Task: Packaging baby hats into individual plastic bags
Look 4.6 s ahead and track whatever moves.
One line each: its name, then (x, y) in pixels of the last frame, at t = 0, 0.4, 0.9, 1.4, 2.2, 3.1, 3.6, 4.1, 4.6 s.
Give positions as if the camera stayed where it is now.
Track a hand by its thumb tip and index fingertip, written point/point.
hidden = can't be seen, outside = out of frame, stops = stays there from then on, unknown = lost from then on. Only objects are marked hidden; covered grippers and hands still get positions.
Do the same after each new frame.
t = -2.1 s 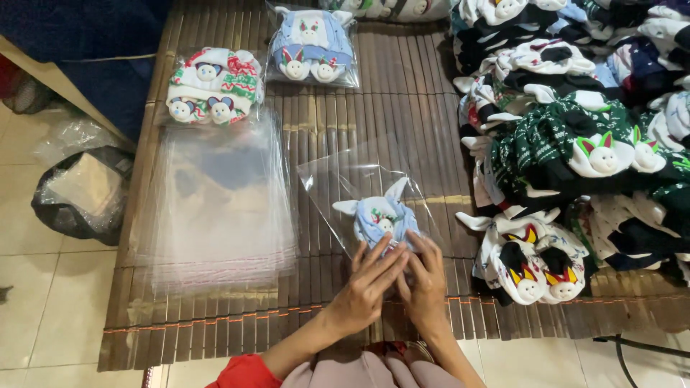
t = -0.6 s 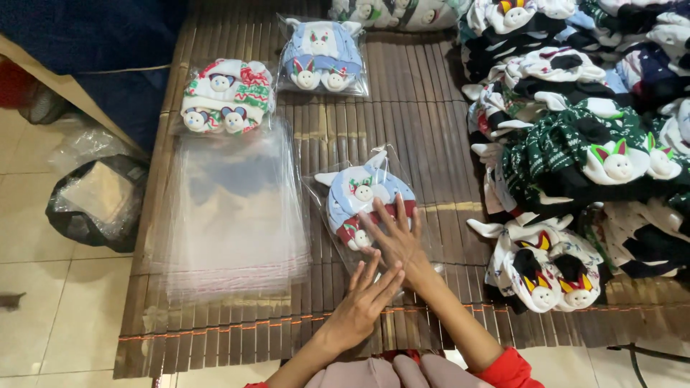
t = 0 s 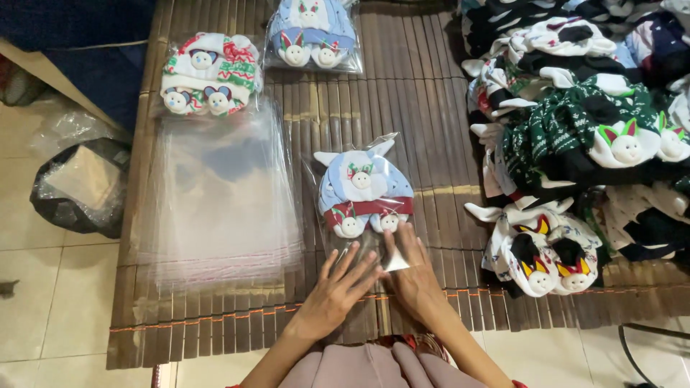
clear plastic bag: (364, 210) (364, 211) (366, 210) (365, 210) (368, 218) (372, 220) (377, 204) (376, 195) (367, 207)
left hand: (358, 291)/(380, 267) (361, 293)/(378, 267) (367, 295)/(380, 270) (369, 296)/(380, 273) (352, 303)/(377, 280) (323, 244)/(300, 210) (327, 247)/(308, 205) (329, 235)/(328, 230) (328, 229)/(300, 202)
right hand: (379, 272)/(387, 231) (377, 268)/(388, 226) (377, 257)/(383, 222) (365, 251)/(379, 209) (387, 304)/(385, 268) (422, 231)/(433, 212) (429, 237)/(439, 207) (426, 231)/(426, 226) (413, 218)/(426, 208)

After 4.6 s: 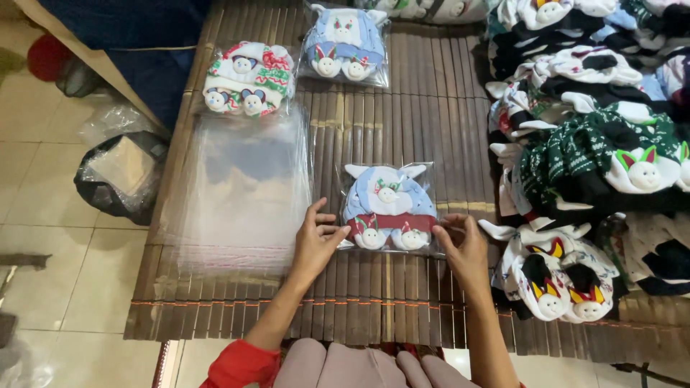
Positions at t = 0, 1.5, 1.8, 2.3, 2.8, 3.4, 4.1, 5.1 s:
light blue baby hat set with maroon brim: (389, 208) (436, 60) (433, 62) (436, 51) stops
clear plastic bag: (389, 209) (436, 61) (433, 63) (438, 53) stops
white bunny baby hat with black brim: (550, 251) (550, 251) (550, 251) (550, 251) (550, 251) (550, 251) (563, 266) (388, 219)
white bunny baby bootie: (586, 291) (586, 291) (586, 291) (586, 291) (586, 291) (586, 291) (592, 293) (411, 244)
white bunny baby bootie: (544, 291) (544, 291) (544, 291) (544, 291) (544, 291) (544, 291) (538, 283) (373, 255)
left hand: (348, 230)/(323, 202) (412, 95)/(406, 75) (413, 122)/(415, 110) (422, 134)/(415, 106) (392, 226)/(389, 206) (469, 319)/(473, 307) (530, 240)/(548, 260) (360, 230)/(362, 206)
right hand: (432, 228)/(445, 220) (466, 84)/(467, 78) (444, 105)/(452, 99) (432, 117)/(441, 95) (414, 234)/(413, 204) (519, 298)/(548, 259) (507, 309)/(537, 279) (413, 255)/(393, 234)

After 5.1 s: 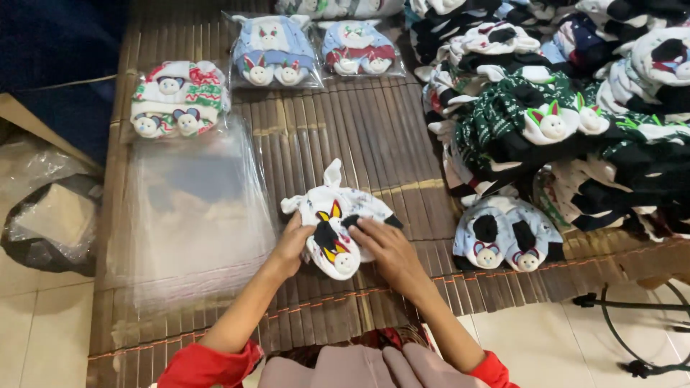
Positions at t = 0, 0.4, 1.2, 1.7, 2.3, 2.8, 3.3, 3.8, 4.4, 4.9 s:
white bunny baby bootie: (367, 232) (362, 228) (360, 244) (364, 244) (368, 230) (398, 214) (377, 225) (383, 240) stops
white bunny baby bootie: (335, 250) (329, 262) (324, 252) (327, 249) (331, 248) (324, 229) (331, 226) (333, 234) (338, 240) (385, 215)
left hand: (318, 229)/(317, 206) (335, 240)/(302, 209) (324, 217)/(303, 195) (309, 218)/(300, 184) (348, 267)/(346, 235) (363, 233)/(360, 233) (364, 216)/(363, 213) (369, 224)/(362, 227) (330, 245)/(338, 208) (343, 246)/(349, 243)
right hand: (371, 242)/(348, 227) (391, 238)/(370, 214) (371, 206)/(372, 205) (379, 200)/(382, 201) (385, 244)/(372, 228) (416, 216)/(411, 207) (371, 244)/(365, 239) (373, 254)/(373, 244) (346, 253)/(328, 242) (396, 225)/(399, 213)

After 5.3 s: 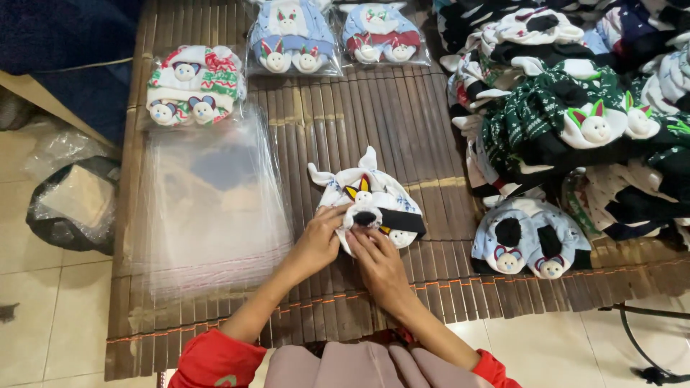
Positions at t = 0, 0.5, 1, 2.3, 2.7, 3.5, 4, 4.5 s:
white bunny baby bootie: (400, 236) (400, 236) (385, 239) (396, 237) (392, 237) (389, 240) stops
white bunny baby bootie: (363, 224) (359, 241) (352, 247) hidden (353, 245) hidden hidden hidden
left hand: (334, 231)/(356, 220) (345, 244)/(364, 233) (351, 269)/(354, 245) (378, 239)/(389, 215) (378, 226)/(380, 221) (381, 225)/(383, 227) (379, 233)/(376, 227) (380, 237)/(374, 227)
right hand: (356, 247)/(344, 232) (348, 263)/(342, 253) (396, 252)/(400, 238) (387, 243)/(404, 231) (390, 244)/(404, 237) (392, 242)/(399, 236) (397, 241)/(397, 241) (400, 235)/(397, 240)

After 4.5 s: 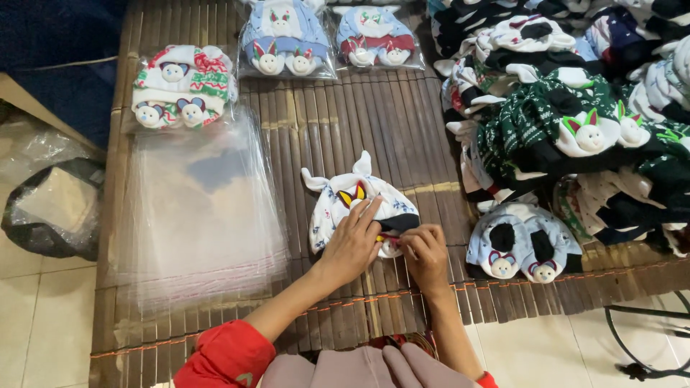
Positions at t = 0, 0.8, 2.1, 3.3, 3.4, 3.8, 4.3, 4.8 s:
left hand: (380, 240)/(375, 230) (390, 243)/(386, 237) (373, 229)/(380, 219) (338, 246)/(342, 239) (336, 248)/(342, 238) (341, 255)/(340, 244) (347, 257)/(337, 253) (342, 254)/(341, 251)
right hand: (401, 238)/(398, 243) (402, 237)/(401, 243) (381, 240)/(377, 230) (348, 246)/(356, 244) (349, 245)/(354, 244) (362, 249)/(360, 252) (354, 251)/(353, 247) (361, 245)/(356, 246)

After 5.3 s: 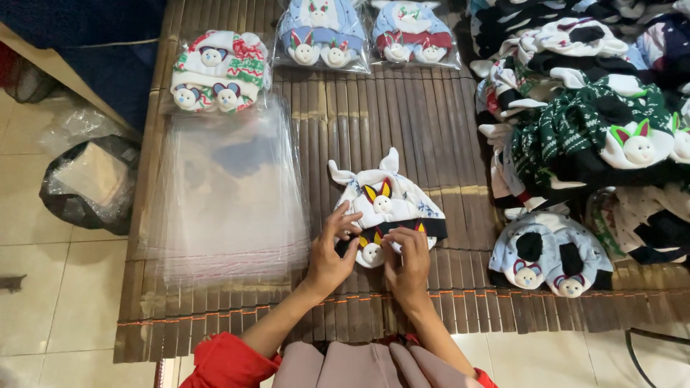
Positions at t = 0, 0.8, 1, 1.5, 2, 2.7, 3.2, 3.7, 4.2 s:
white bunny baby hat with black brim: (388, 205) (380, 212) (387, 205) (403, 198) (400, 200) (400, 200) (400, 200) (397, 196) (390, 198)
white bunny baby bootie: (371, 251) (352, 254) (352, 254) (352, 254) (352, 254) (352, 254) (352, 254) (352, 254) (386, 240)
clear plastic bag: hidden (226, 198) (226, 198) (232, 196) (267, 215) (293, 212) (281, 212) (301, 196) (319, 187)
left hand: (356, 239)/(346, 201) (310, 224)/(300, 205) (276, 237)/(255, 218) (275, 231)/(268, 234) (351, 254)/(346, 235) (314, 261)/(319, 244) (302, 260)/(310, 240) (355, 231)/(333, 203) (376, 236)/(362, 206)
right hand: (384, 240)/(386, 238) (350, 270)/(354, 226) (355, 260)/(361, 219) (373, 247)/(382, 212) (364, 248)/(378, 219) (369, 244)/(383, 224) (377, 242)/(390, 217) (431, 208)/(452, 197) (411, 214)/(412, 200)

